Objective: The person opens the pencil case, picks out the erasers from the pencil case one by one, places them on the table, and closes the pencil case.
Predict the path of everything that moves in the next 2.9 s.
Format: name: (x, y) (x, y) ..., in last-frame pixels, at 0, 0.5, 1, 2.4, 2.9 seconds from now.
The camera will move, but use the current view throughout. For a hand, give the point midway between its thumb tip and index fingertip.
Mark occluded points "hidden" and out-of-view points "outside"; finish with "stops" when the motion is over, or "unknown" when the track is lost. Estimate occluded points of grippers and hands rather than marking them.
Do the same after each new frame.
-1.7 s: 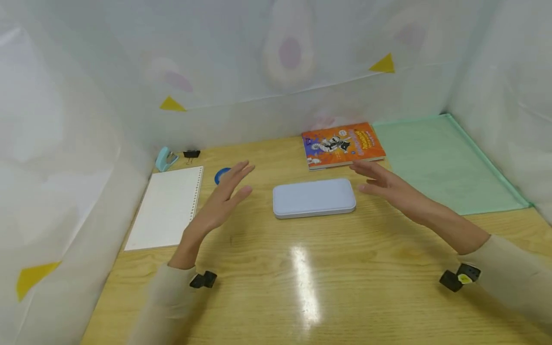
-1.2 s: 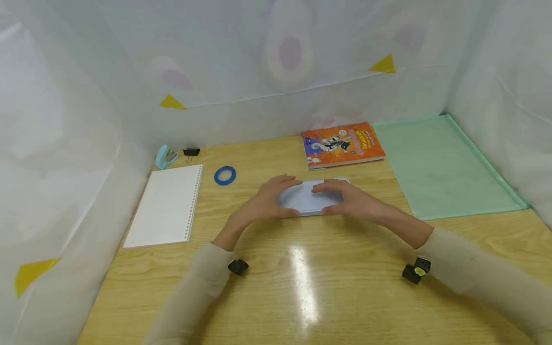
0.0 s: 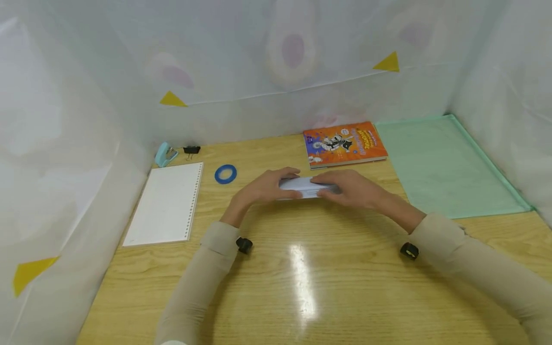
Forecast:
left hand: (303, 183) (304, 181) (305, 184) (277, 190) (288, 197)
right hand: (318, 188) (317, 184) (317, 183) (345, 148) (340, 148)

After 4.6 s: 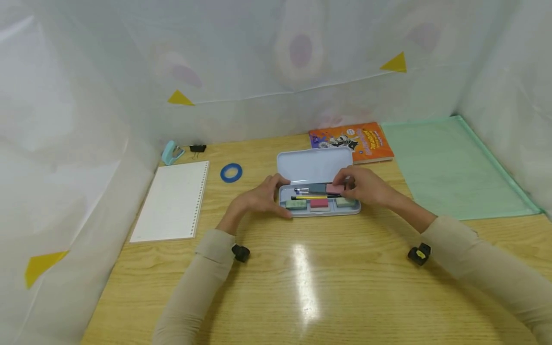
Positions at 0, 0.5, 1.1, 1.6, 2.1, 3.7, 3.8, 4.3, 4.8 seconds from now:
light pink eraser: (336, 189) (351, 177) (369, 175) stops
dark blue-grey eraser: (317, 188) (317, 188) (317, 188) (317, 188) (317, 188) (382, 169) (389, 170) stops
right hand: (341, 190) (357, 178) (376, 174) (364, 173) (334, 185) (389, 169) (395, 169) (392, 170) (357, 191)

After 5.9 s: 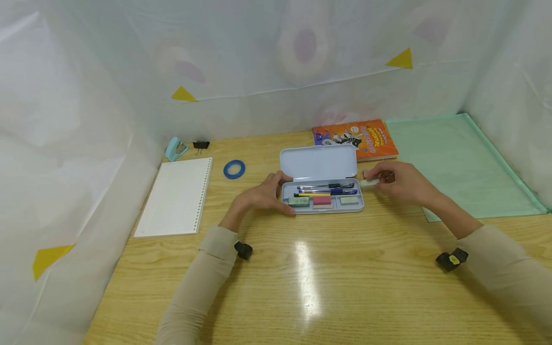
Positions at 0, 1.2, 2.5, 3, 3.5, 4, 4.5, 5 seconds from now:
off-white eraser: (349, 200) (349, 200) (349, 202) (355, 199) (390, 176) (396, 185) stops
right hand: (374, 183) (358, 198) (354, 204) (360, 193) (396, 173) (400, 181) (393, 177) (359, 186)

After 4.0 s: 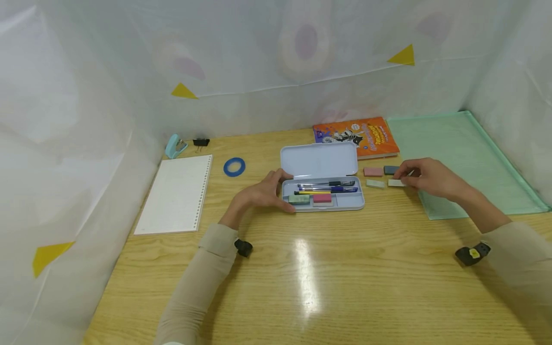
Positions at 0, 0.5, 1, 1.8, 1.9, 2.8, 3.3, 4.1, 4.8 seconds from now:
bright pink eraser: (322, 197) (322, 197) (322, 197) (322, 201) (322, 202) (323, 201) (359, 188) (376, 193) hidden
right hand: (401, 179) (395, 175) (359, 184) (329, 202) (328, 202) (329, 202) (365, 189) (382, 191) (353, 197)

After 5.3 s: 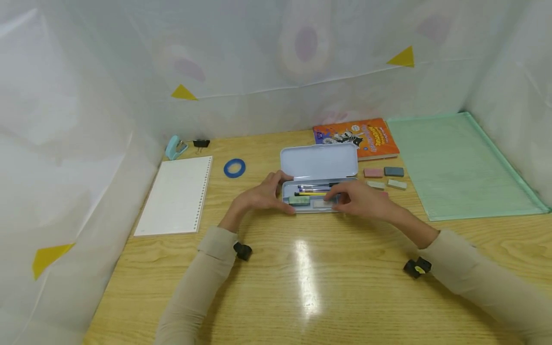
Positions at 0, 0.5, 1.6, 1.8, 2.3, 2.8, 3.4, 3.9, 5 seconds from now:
white eraser: (321, 203) (322, 203) (351, 196) (373, 194) (402, 200) stops
green patterned eraser: (299, 200) (299, 200) (299, 200) (299, 200) (299, 200) (299, 200) (299, 200) (299, 199) (345, 191)
right hand: (331, 205) (332, 204) (360, 194) (380, 190) (409, 195) (407, 186) (345, 193) (308, 198) (352, 193)

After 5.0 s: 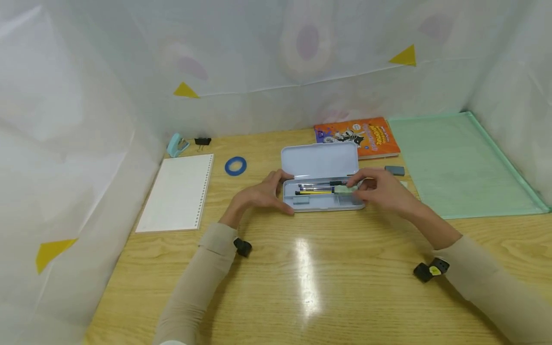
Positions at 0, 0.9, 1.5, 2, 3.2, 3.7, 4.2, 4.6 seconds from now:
green patterned eraser: (345, 190) (380, 205) stops
light blue eraser: (301, 200) (301, 200) (301, 200) (301, 200) (301, 202) (301, 203) (308, 200) (344, 192)
right hand: (353, 191) (389, 201) (341, 197) (308, 207) (308, 201) (305, 204) (313, 198) (349, 190)

